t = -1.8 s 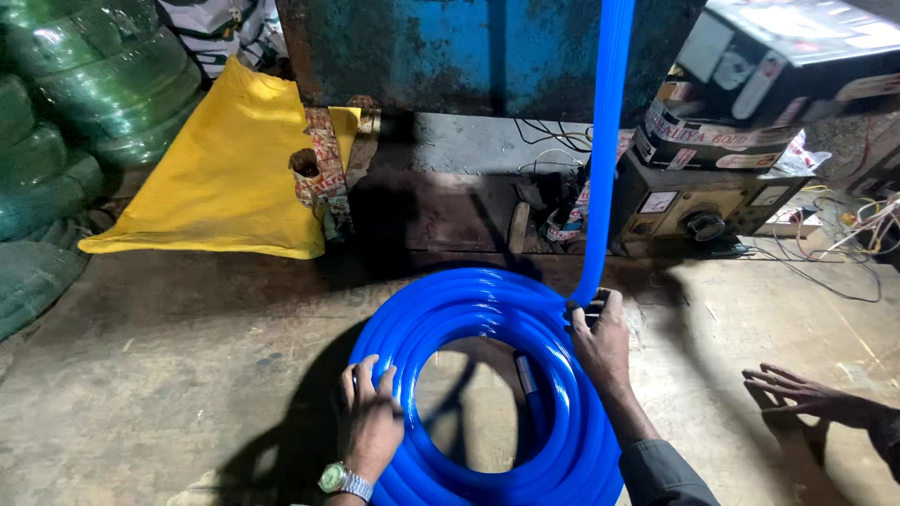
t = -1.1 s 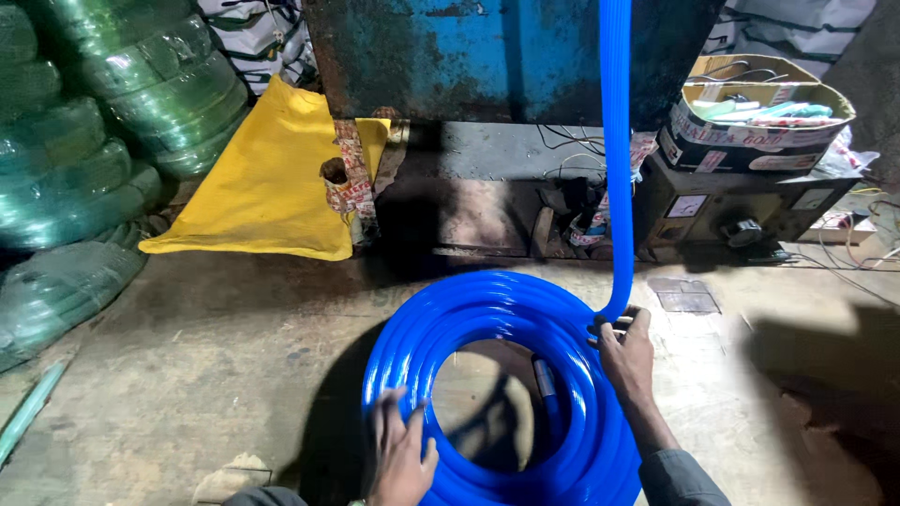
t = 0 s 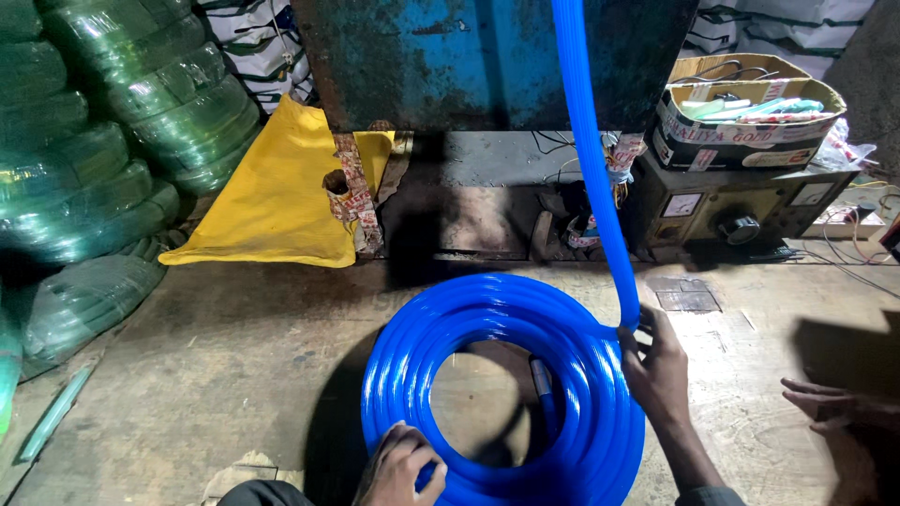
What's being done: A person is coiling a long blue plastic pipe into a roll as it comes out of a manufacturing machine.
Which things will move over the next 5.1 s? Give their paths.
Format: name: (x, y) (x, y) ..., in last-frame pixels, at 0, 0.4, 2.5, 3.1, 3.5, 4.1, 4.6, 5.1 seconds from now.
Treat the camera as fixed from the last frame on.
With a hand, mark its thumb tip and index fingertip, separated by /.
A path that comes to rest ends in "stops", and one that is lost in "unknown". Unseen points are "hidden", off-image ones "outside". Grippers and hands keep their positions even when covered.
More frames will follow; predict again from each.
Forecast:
long blue plastic pipe: (498, 306) (500, 306) (479, 287) (486, 301) (485, 305) (489, 302) stops
right hand: (621, 330)/(631, 308) (608, 362)/(625, 342) (572, 371)/(598, 365) (586, 381)/(611, 373) (585, 391)/(608, 377) (583, 394)/(601, 373) (543, 437)/(543, 410) (543, 460)/(534, 447)

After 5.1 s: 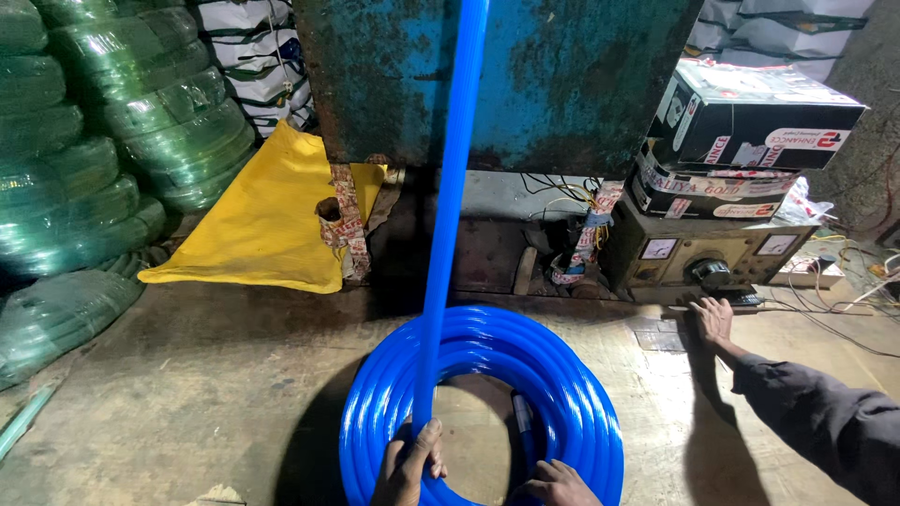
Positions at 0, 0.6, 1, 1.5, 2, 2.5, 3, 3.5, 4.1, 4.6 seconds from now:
left hand: (435, 417)/(434, 467) (419, 433)/(427, 463) (423, 441)/(431, 471) (412, 422)/(404, 396) (391, 393)/(385, 408) (391, 397)/(388, 417) (391, 395)/(392, 409) (396, 398)/(388, 382) (399, 402)/(383, 367) (395, 405)/(388, 371)
right hand: (522, 503)/(513, 490) outside/(518, 494) outside/(524, 502) outside outside outside/(454, 500) outside/(449, 504) outside (414, 502)/(419, 486) (404, 496)/(407, 468)

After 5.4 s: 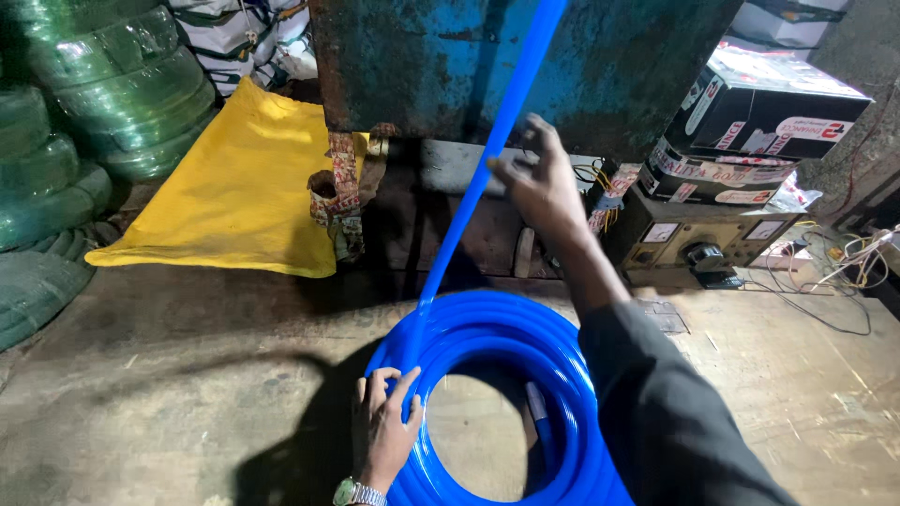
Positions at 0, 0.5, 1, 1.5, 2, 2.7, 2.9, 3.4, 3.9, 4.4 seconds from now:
long blue plastic pipe: (492, 325) (485, 323) (486, 324) (492, 324) (490, 323) (491, 322) (492, 323) (497, 324) (506, 328) (512, 329)
left hand: (414, 398)/(417, 369) (416, 397)/(418, 372) (411, 404)/(420, 377) (413, 401)/(420, 378) (416, 399)/(420, 379) (415, 402)/(419, 379) (417, 403)/(422, 381) (414, 408)/(417, 385) (440, 481)/(461, 476) (439, 500)/(449, 495)
right hand: (490, 163)/(527, 114) (510, 206)/(521, 191) (617, 258)/(628, 239) (602, 290)/(615, 273) (596, 315)/(610, 301) (584, 332)/(599, 318) (587, 340)/(603, 330) (585, 347)/(602, 337) (604, 337)/(616, 319) (628, 361)/(644, 349)

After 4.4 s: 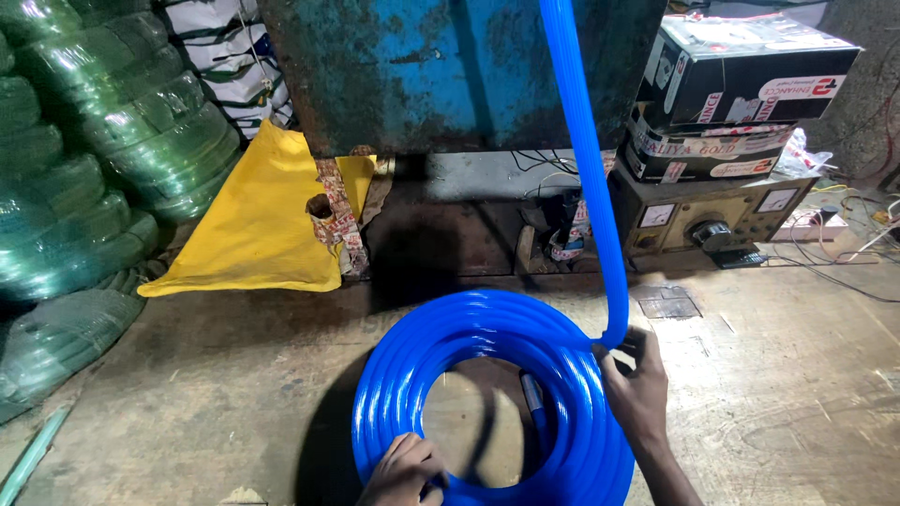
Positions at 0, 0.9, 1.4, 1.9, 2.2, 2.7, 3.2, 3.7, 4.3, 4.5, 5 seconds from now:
left hand: (433, 488)/(442, 482) (419, 443)/(412, 410) (415, 434)/(409, 405) (504, 476)/(510, 467) outside/(525, 484) (489, 489)/(481, 494) (413, 451)/(428, 464) (421, 440)/(432, 441) (443, 413)/(448, 405) (432, 440)/(444, 424) (425, 424)/(437, 404)
right hand: (594, 345)/(613, 333) (591, 388)/(611, 370) (591, 397)/(610, 379) (590, 408)/(613, 390) (585, 412)/(605, 395) (592, 428)/(597, 398) (586, 427)/(594, 399) (588, 430)/(593, 398) (594, 422)/(594, 386) (579, 398)/(585, 390) (566, 409)/(581, 396)

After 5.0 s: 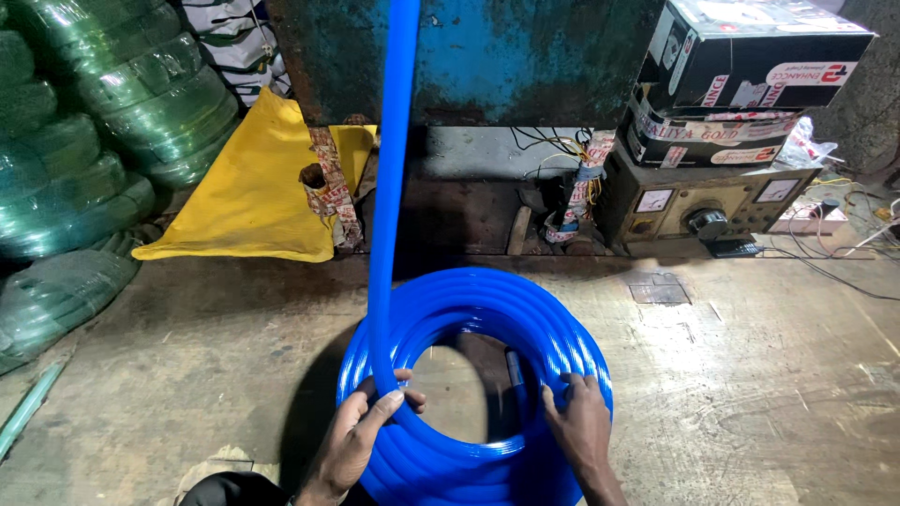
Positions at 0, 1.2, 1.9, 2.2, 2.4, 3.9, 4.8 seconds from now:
long blue plastic pipe: (472, 298) (471, 302) (472, 303) (471, 305) (472, 305) (471, 303) (451, 292)
left hand: (397, 392)/(411, 374) (392, 390)/(397, 375) (382, 357)/(369, 335) (390, 354)/(376, 332) (394, 357)/(381, 335) (408, 366)/(392, 339) (393, 362)/(400, 340)
right hand: (543, 387)/(560, 375) (482, 469)/(473, 444) (489, 467)/(484, 449) (489, 465)/(484, 452) (489, 469)/(486, 459) (464, 471)/(468, 457) (447, 330)/(440, 318)

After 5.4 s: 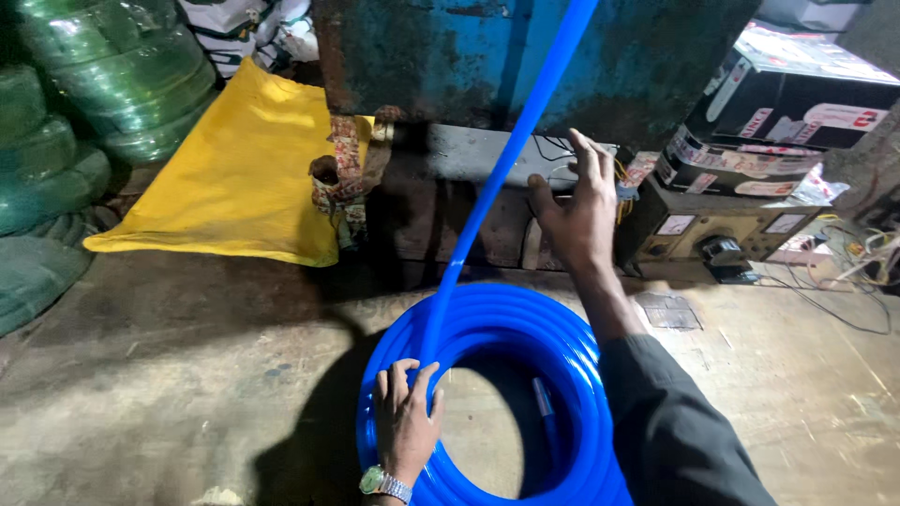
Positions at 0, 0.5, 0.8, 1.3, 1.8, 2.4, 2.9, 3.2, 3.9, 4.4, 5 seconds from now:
long blue plastic pipe: (495, 318) (500, 318) (494, 320) (503, 320) (500, 322) (500, 322) (503, 321) (505, 322) (517, 324) (523, 319) (525, 322)
left hand: (438, 391)/(437, 366) (434, 395)/(438, 368) (428, 395)/(437, 373) (430, 395)/(438, 372) (432, 395)/(441, 375) (431, 394)/(440, 375) (434, 392)/(440, 369) (443, 405)/(449, 393) (479, 466)/(461, 474) (492, 381)/(491, 375) (481, 419)/(478, 411)
right hand: (533, 176)/(566, 127) (573, 127)/(609, 82) (651, 198)/(697, 177) (631, 284)/(646, 275) (631, 337)/(641, 322) (627, 370)/(640, 356) (639, 387)/(649, 376) (628, 391)/(640, 380) (636, 410)/(645, 399) (641, 414)/(646, 408) (649, 416)/(650, 407)

